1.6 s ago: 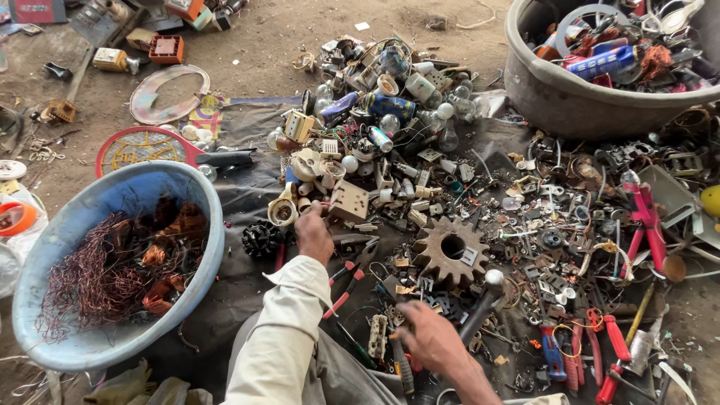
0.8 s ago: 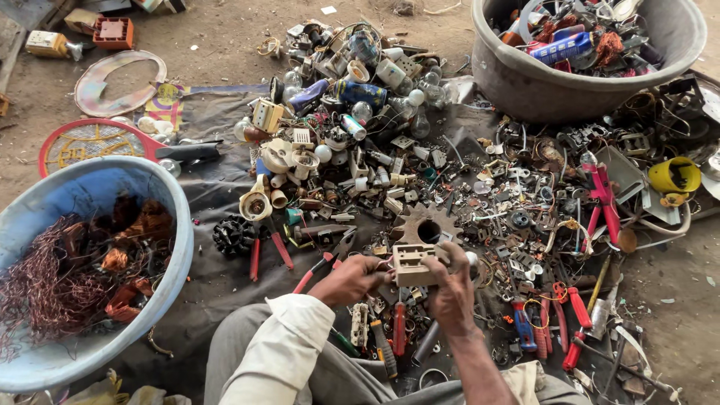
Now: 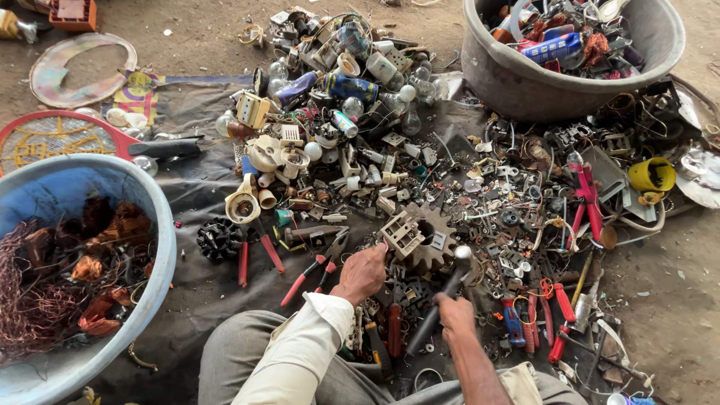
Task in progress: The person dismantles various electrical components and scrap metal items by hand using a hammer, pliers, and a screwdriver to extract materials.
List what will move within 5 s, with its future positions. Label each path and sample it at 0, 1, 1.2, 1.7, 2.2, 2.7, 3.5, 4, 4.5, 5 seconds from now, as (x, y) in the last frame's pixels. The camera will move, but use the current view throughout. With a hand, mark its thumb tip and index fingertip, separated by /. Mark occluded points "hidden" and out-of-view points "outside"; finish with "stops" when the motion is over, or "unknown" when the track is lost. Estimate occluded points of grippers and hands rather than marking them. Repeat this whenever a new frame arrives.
beige electrical socket block: (403, 234) (408, 237) (407, 238) (409, 236) (413, 240) (411, 244) (412, 243) (408, 243) (392, 235) (412, 247)
metal hammer: (443, 296) (472, 260) (435, 257) (449, 260) (449, 257) (447, 262) (475, 258) (454, 253) (456, 265) (437, 266)
left hand: (376, 257)/(379, 257) (386, 263)/(387, 265) (387, 261)/(392, 261) (387, 265)/(392, 260) (389, 262)/(391, 262) (389, 264)/(390, 264) (391, 260)/(391, 259) (397, 253)/(390, 260) (383, 233)/(382, 245) (387, 249)/(388, 258)
right hand: (435, 296)/(441, 301) (463, 274)/(456, 275) (439, 266)/(432, 271) (452, 268)/(444, 278) (463, 261)/(446, 265) (445, 263)/(441, 273) (468, 271)/(457, 278) (449, 268)/(446, 271) (457, 270)/(449, 284) (438, 275)/(437, 290)

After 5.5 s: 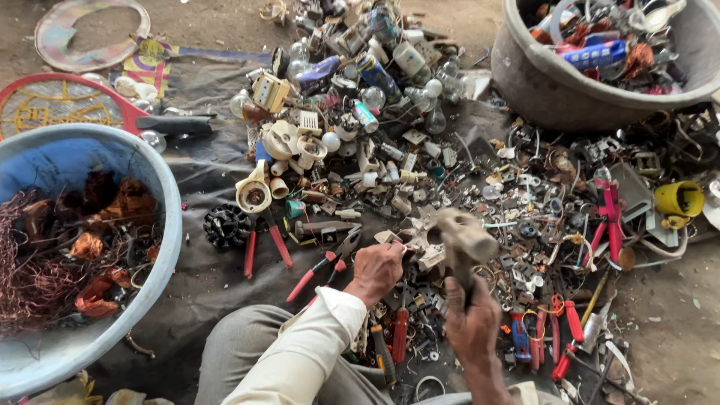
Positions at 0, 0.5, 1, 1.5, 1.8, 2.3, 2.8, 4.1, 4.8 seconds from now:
metal hammer: (462, 268) (451, 270) (468, 276) (454, 266) (459, 261) (448, 263) (439, 267) (460, 273) (452, 273)
left hand: (399, 250)/(394, 256) (397, 251)/(395, 258) (397, 251)/(392, 262) (394, 255)/(390, 266) (398, 252)/(392, 263) (395, 252)/(391, 262) (399, 251)/(395, 259) (406, 235)/(412, 244) (406, 229)/(415, 228)
right hand: (452, 287)/(453, 289) (440, 289)/(451, 291) (453, 286)/(452, 287) (445, 279)/(445, 287) (451, 278)/(449, 286) (438, 279)/(444, 284) (433, 281)/(436, 288) (458, 273)/(446, 287) (451, 276)/(441, 291)

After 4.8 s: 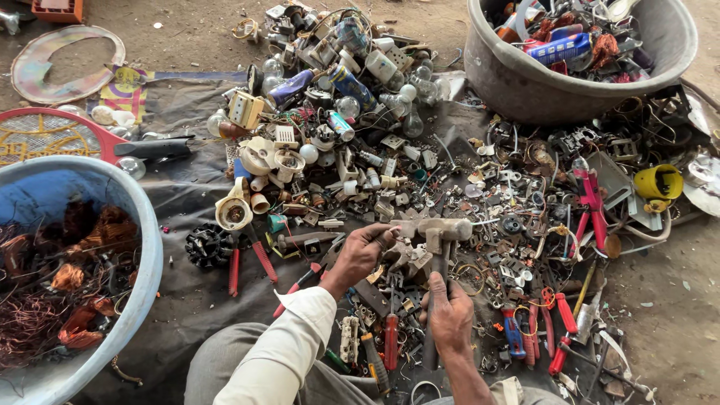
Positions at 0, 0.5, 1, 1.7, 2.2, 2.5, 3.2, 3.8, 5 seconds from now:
beige electrical socket block: (405, 242) (402, 242) (408, 240) (399, 237) (401, 240) (409, 242) (407, 240) (426, 249) (426, 249)
metal hammer: (438, 273) (436, 272) (453, 265) (426, 253) (437, 260) (453, 256) (442, 260) (470, 279) (436, 304)
left hand: (389, 233)/(399, 231) (369, 259)/(378, 261) (380, 259)/(386, 260) (377, 259)/(383, 262) (380, 261)/(388, 265) (385, 263)/(394, 263) (379, 265)/(388, 266) (373, 264)/(363, 269) (235, 174)/(267, 165)
right hand: (436, 276)/(428, 292) (434, 276)/(426, 289) (441, 283)/(438, 286) (423, 264)/(430, 269) (427, 270)/(435, 274) (440, 276)/(446, 280) (430, 268)/(430, 277) (458, 273)/(458, 280) (453, 253)/(456, 242)

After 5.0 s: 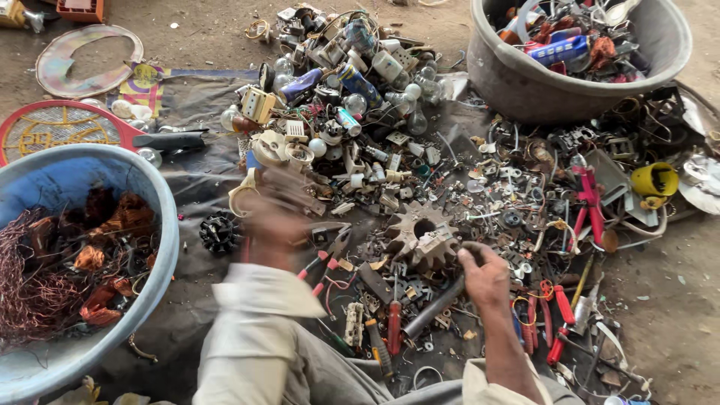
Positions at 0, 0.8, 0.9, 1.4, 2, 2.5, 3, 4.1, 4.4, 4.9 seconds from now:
beige electrical socket block: (432, 241) (404, 247) (405, 243) (410, 242) (413, 238) (411, 245) hidden (422, 285) (419, 296) (416, 315)
metal hammer: (444, 298) (444, 303) (447, 299) (466, 289) (449, 259) (455, 261) (468, 272) (463, 297) stops
left hand: (258, 167)/(286, 159) (405, 255)/(405, 247) (402, 248)/(404, 243) (395, 245)/(405, 236) (392, 242)/(408, 231) (390, 244)/(410, 235) (383, 257)/(389, 236) (417, 283)/(418, 273) (417, 289)/(416, 286) (416, 289)/(419, 295)
right hand: (461, 249)/(465, 239) (450, 281)/(466, 263) (448, 287)/(466, 285) (454, 283)/(455, 283) (443, 287)/(455, 265) (446, 283)/(457, 260) (458, 276)/(455, 278) (428, 280)/(422, 280) (422, 289)/(419, 289) (426, 312)/(421, 303)

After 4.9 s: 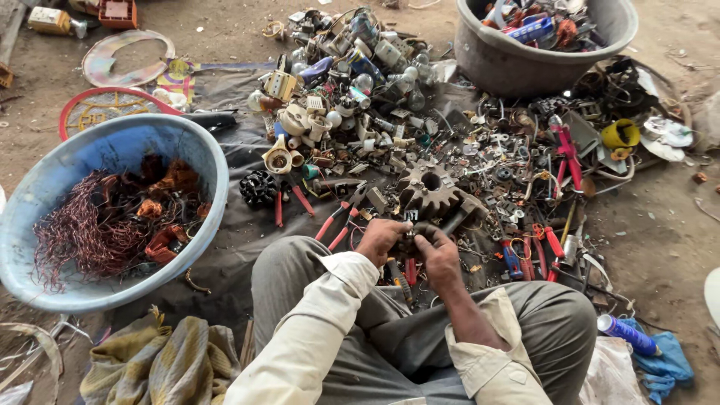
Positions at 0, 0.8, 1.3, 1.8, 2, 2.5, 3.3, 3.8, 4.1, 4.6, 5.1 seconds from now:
beige electrical socket block: (409, 233) (425, 228) (429, 229) (360, 200) (341, 184) (345, 190) (344, 164) (352, 174) (357, 179) (357, 185) (361, 186)
pliers with red and black handles: (348, 209) (348, 209) (348, 209) (348, 209) (349, 211) (351, 216) (355, 224) (380, 236) (369, 225) (375, 230) (379, 228)
left hand: (409, 224)/(412, 230) (419, 221)/(423, 221) (421, 228)/(428, 224) (355, 188)/(356, 183) (329, 173)/(333, 169) (340, 176)/(344, 175) (329, 163)/(333, 160) (345, 170)/(348, 166) (351, 174)/(356, 173) (350, 180)/(355, 179) (356, 183)/(360, 181)
right hand: (418, 236)/(414, 230) (436, 223)/(428, 227) (438, 224)/(429, 227) (392, 263)/(394, 256) (385, 270)/(389, 265) (381, 243)/(379, 241) (358, 223)/(359, 235) (396, 261)/(381, 260) (385, 280)/(364, 251) (390, 280)/(383, 263) (394, 277)/(381, 254)

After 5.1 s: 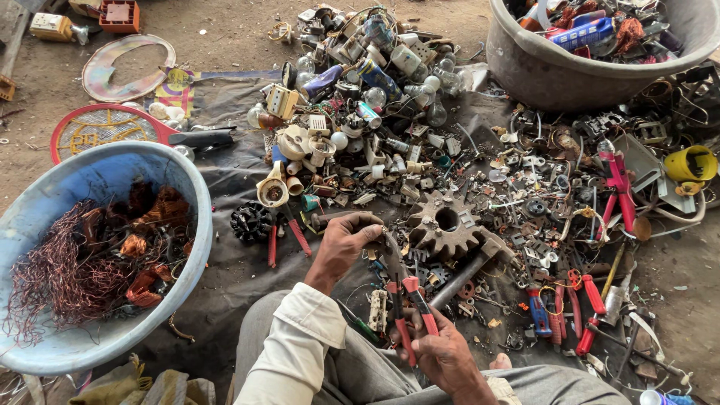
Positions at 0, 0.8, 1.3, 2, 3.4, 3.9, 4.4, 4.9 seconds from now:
beige electrical socket block: (384, 231) (381, 231) (382, 230) (379, 229) (410, 250) stops
pliers with red and black handles: (403, 286) (403, 288) (405, 282) (406, 286) (398, 303) stops
left hand: (378, 227)/(383, 224) (377, 232)/(376, 235) (375, 223)/(384, 229) (377, 224)/(381, 226) (399, 243)/(399, 246) (404, 248)/(402, 253) stops
right hand: (419, 346)/(405, 310) (414, 337)/(407, 326) (416, 331)/(412, 319) (418, 330)/(416, 317) (422, 271)/(417, 267) (412, 260)/(415, 257) (416, 261)/(415, 255) (415, 258)/(411, 263)

